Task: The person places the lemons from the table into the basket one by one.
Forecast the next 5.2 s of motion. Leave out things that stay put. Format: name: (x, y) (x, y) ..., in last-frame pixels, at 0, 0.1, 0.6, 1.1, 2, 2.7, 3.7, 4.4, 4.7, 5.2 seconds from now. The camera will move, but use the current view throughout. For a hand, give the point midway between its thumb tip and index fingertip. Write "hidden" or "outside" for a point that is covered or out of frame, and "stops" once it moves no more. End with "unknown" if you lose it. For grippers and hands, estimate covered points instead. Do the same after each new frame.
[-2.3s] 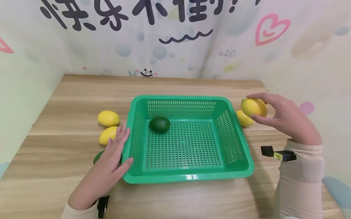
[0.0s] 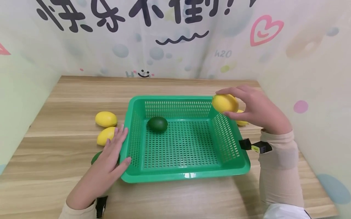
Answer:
yellow lemon: (225, 103) (224, 104) (218, 105) (212, 105) (206, 106) (200, 106) (188, 111) (179, 121) (177, 122) (171, 126)
right hand: (221, 106) (219, 105) (213, 107) (207, 106) (200, 108) (194, 108) (183, 114) (174, 124) (172, 125) (166, 129)

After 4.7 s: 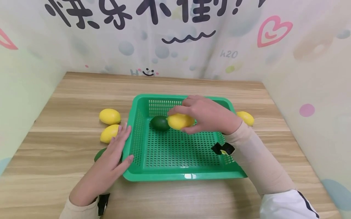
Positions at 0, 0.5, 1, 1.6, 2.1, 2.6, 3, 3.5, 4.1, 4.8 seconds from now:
yellow lemon: (181, 122) (175, 125) (169, 129) (164, 134) (161, 140) stops
right hand: (176, 124) (170, 128) (166, 130) (161, 134) (158, 140) (159, 142) (159, 143) (159, 143) (161, 143) (172, 138)

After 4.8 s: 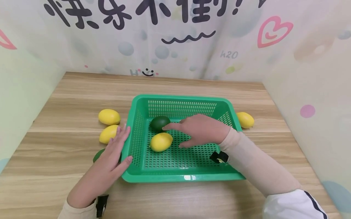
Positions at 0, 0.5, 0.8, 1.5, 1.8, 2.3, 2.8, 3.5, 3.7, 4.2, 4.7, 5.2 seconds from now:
right hand: (172, 139) (180, 128) (183, 125) (195, 120) (202, 117) (212, 116) (223, 118) (237, 114) (239, 114) (243, 114) stops

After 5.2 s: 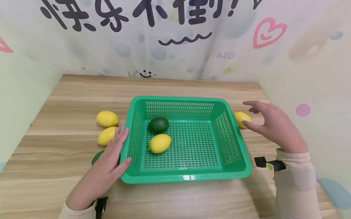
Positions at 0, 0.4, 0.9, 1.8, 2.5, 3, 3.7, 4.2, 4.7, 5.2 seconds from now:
yellow lemon: (242, 120) (242, 120) (242, 120) (242, 120) (242, 120) (242, 119) (242, 120) (245, 124) (246, 117) (250, 112)
right hand: (242, 113) (242, 116) (242, 117) (243, 117) (240, 118) (239, 119) (239, 121) (242, 124) (244, 118) (248, 112)

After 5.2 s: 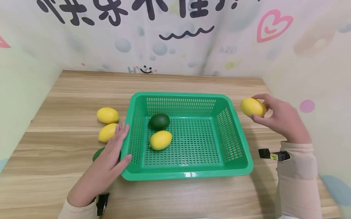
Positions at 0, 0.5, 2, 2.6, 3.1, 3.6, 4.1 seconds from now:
yellow lemon: (253, 108) (253, 107) (251, 105) (249, 104) (247, 101) (245, 98) (240, 99)
right hand: (251, 108) (251, 108) (249, 107) (248, 106) (245, 103) (243, 100) (239, 100)

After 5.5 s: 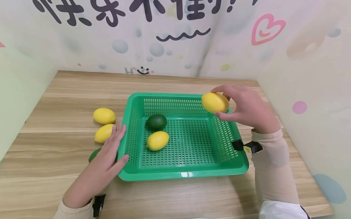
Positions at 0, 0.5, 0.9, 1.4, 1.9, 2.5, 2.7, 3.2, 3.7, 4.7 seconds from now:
yellow lemon: (215, 103) (206, 105) (202, 108) (199, 109) (193, 115) (186, 124) (185, 125) (179, 135) (175, 144) (171, 150)
right hand: (214, 104) (205, 106) (201, 109) (198, 110) (191, 117) (185, 125) (183, 127) (179, 136) (174, 145) (171, 151)

